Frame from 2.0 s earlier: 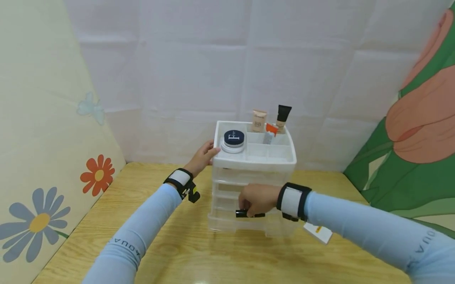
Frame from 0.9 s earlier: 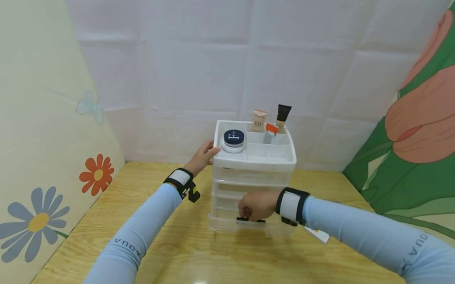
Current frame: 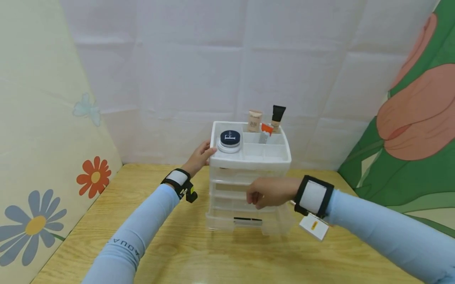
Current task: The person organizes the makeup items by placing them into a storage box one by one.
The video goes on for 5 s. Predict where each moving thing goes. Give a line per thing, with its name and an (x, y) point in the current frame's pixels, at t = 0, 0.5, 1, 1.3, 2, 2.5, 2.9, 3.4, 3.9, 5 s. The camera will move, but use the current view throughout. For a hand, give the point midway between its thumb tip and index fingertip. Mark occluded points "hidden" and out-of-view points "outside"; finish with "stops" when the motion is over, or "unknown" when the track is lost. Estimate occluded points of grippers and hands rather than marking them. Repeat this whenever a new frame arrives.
long pink mascara tube: hidden (308, 199) (308, 199) (308, 199) (308, 199) (308, 199) (305, 197) (305, 196) (305, 195) (322, 182)
right hand: (263, 207) (289, 194) (312, 187) (316, 188) (318, 194) (319, 197) (318, 197) (318, 199) (315, 199) (330, 183)

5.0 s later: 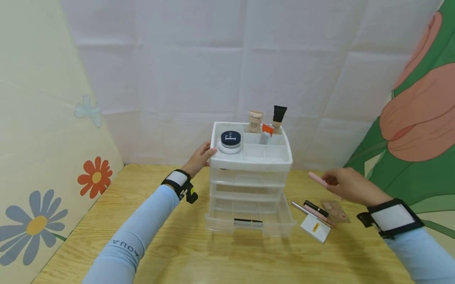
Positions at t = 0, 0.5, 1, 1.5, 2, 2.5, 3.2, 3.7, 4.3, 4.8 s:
long pink mascara tube: (323, 183) (301, 184) (275, 192) (252, 200) (247, 210) (248, 215) stops
right hand: (332, 184) (309, 188) unknown

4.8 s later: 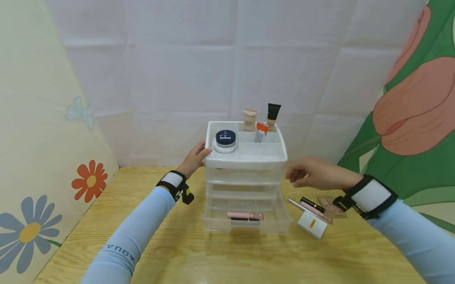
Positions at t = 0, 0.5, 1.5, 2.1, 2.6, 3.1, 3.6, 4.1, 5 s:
black lipstick with gold band: (313, 205) (313, 205) (313, 205) (313, 205) (313, 204) (313, 203) (320, 196) (312, 184) (255, 195)
right hand: (299, 184) (314, 181) (318, 195) (318, 201) (317, 201) (317, 198) (322, 190) (317, 184) (261, 196)

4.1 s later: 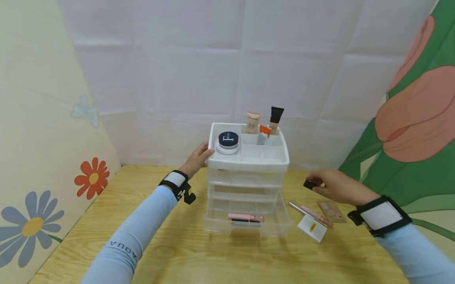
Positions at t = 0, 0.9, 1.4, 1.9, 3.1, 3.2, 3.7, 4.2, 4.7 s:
black lipstick with gold band: (314, 187) (257, 196) (248, 205) (245, 210) stops
right hand: (318, 188) (262, 198) (249, 205) (246, 209) (245, 207) (246, 204) (258, 191) (300, 184) (318, 195)

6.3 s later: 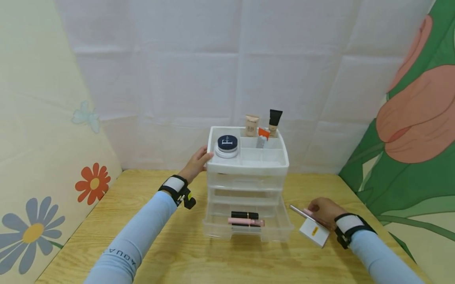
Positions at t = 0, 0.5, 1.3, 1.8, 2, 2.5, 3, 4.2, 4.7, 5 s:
pink lip gloss tube: (314, 215) (315, 213) (314, 194) (297, 188) (287, 188) (264, 191) (250, 195) (242, 208) stops
right hand: (319, 215) (317, 210) (315, 192) (298, 188) (288, 187) (265, 192) (252, 196) (244, 210) stops

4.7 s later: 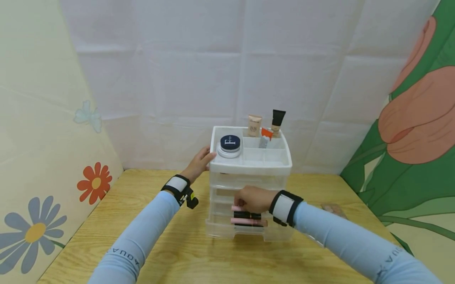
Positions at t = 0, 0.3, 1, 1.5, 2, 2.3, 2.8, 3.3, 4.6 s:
right hand: (248, 209) (248, 210) (252, 205) (267, 194) (290, 190) (300, 191) (310, 195) (312, 204) (310, 213)

